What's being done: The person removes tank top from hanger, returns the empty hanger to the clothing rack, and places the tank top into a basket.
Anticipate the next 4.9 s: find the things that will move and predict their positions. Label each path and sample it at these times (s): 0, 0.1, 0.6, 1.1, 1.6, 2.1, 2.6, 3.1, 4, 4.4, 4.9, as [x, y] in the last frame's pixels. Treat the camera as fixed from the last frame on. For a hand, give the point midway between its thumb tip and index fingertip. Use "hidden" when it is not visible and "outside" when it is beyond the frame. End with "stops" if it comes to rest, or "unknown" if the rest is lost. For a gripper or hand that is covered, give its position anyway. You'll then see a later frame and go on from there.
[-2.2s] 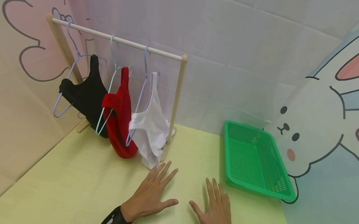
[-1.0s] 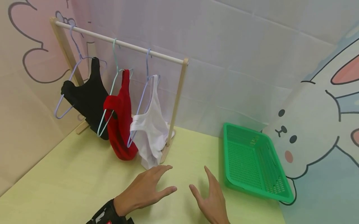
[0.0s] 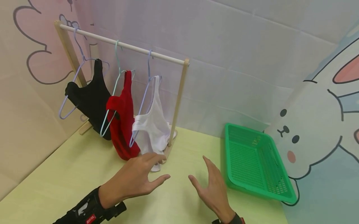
left hand: [166, 170] [166, 169] [166, 163] [158, 151] [148, 137] [144, 126] [139, 114] [139, 107] [143, 101] [144, 98] [147, 94]
right hand: [196, 166] [196, 165] [195, 161] [194, 156] [193, 154] [193, 151] [193, 146] [191, 142] [189, 135] [187, 130] [182, 122]

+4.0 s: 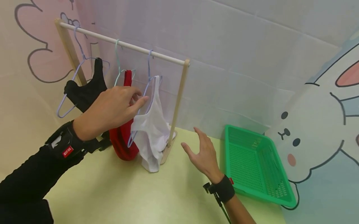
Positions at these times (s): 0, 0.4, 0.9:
left hand: [143, 101] [144, 98] [147, 94]
right hand: [188, 136] [187, 130] [182, 123]

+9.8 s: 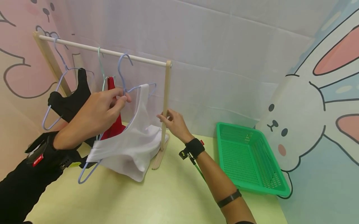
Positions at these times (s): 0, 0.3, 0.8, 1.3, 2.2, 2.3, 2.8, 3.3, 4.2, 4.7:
lavender wire hanger: [125, 98] [122, 100] [119, 105] [117, 109] [111, 120] [110, 121] [109, 127] [108, 132] [112, 142] [113, 144]
left hand: [126, 100] [123, 103] [121, 108] [118, 114] [111, 127] [110, 128] [109, 133] [109, 138] [114, 148] [115, 151]

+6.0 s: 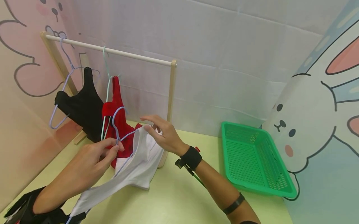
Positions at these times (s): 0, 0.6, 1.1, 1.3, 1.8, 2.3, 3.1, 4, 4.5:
lavender wire hanger: [118, 144] [117, 144] [117, 145] [117, 145] [117, 145] [117, 146] [116, 147] [116, 149] [113, 150]
left hand: [120, 150] [120, 150] [119, 151] [119, 151] [119, 152] [118, 153] [117, 155] [117, 157] [114, 158]
right hand: [143, 124] [137, 130] [137, 132] [137, 132] [141, 131] [143, 129] [148, 129] [150, 130] [151, 132]

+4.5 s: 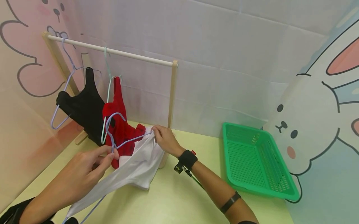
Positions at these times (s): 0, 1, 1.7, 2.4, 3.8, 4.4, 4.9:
lavender wire hanger: [114, 150] [112, 151] [111, 149] [112, 148] [113, 145] [114, 144] [115, 141]
left hand: [115, 158] [114, 159] [113, 157] [114, 155] [115, 152] [116, 152] [118, 148]
right hand: [151, 132] [152, 131] [153, 133] [155, 136] [154, 143] [154, 148] [150, 151]

